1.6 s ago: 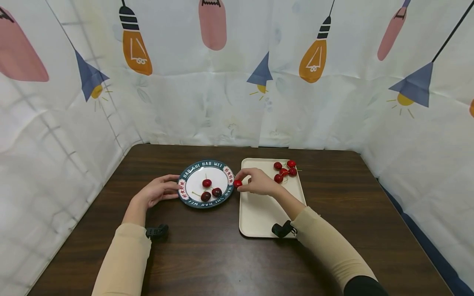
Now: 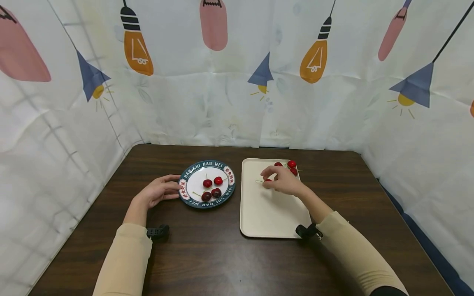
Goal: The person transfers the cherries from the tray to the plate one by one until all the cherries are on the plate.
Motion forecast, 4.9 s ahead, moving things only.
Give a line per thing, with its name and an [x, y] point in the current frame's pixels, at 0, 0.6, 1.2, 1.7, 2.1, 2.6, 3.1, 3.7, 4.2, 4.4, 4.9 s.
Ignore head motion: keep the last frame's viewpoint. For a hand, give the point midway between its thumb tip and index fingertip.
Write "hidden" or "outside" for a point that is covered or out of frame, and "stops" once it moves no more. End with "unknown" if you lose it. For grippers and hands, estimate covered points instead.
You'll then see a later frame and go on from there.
deep red cherry: hidden hidden [278, 179] [278, 180] [276, 182] [278, 179] [274, 172] [261, 170] [245, 174] [241, 177] [231, 183]
right hand: [256, 182] [268, 181] [274, 178] [272, 180] [270, 184] [270, 181] [267, 174] [254, 172] [238, 177] [232, 180] [224, 182]

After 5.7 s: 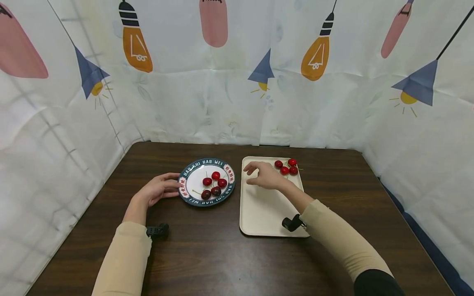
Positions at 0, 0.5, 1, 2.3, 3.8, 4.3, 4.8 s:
bright red cherry: hidden hidden [267, 182] [266, 180] [233, 177] [218, 181] [212, 184]
right hand: [238, 177] [252, 177] [260, 178] [258, 182] [224, 179] [209, 183] [208, 182]

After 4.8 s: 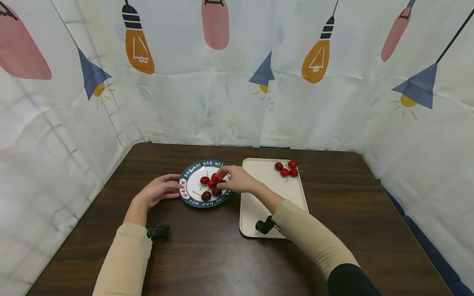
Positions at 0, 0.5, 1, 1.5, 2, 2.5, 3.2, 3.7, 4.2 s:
right hand: [209, 183] [222, 180] [239, 177] [255, 176] [271, 173] [279, 170] [277, 174] stops

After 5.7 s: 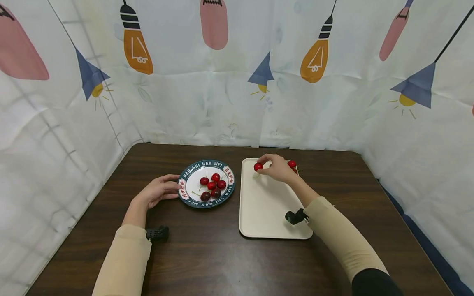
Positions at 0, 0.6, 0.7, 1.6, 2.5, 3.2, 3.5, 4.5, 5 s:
bright red cherry: [258, 167] [242, 168] [239, 169] [225, 168] [222, 174] stops
right hand: [251, 168] [234, 168] [231, 169] [216, 169] [239, 171] [265, 169] [274, 168] [285, 173] [283, 175]

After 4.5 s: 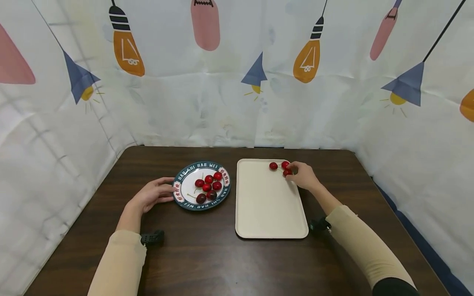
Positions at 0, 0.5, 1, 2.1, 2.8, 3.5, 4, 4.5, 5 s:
deep red cherry: [287, 173] [285, 175] [284, 171] [259, 171] [239, 176] [221, 183] [216, 187] stops
right hand: [281, 173] [279, 175] [277, 173] [251, 173] [231, 179] [211, 185] [208, 189] [210, 182] [238, 174]

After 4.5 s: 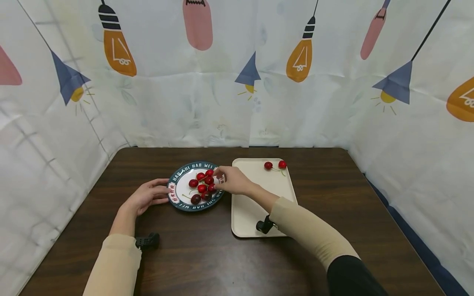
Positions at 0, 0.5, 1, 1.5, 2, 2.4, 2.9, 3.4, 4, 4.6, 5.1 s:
bright red cherry: [282, 164] [282, 164] [282, 164] [282, 166] [278, 164] [262, 162] [244, 165] [225, 173] [209, 182] stops
right hand: [206, 182] [233, 174] [266, 162] [275, 165] [270, 164] [255, 163] [235, 165] [215, 174] [199, 184] [220, 174] [245, 169]

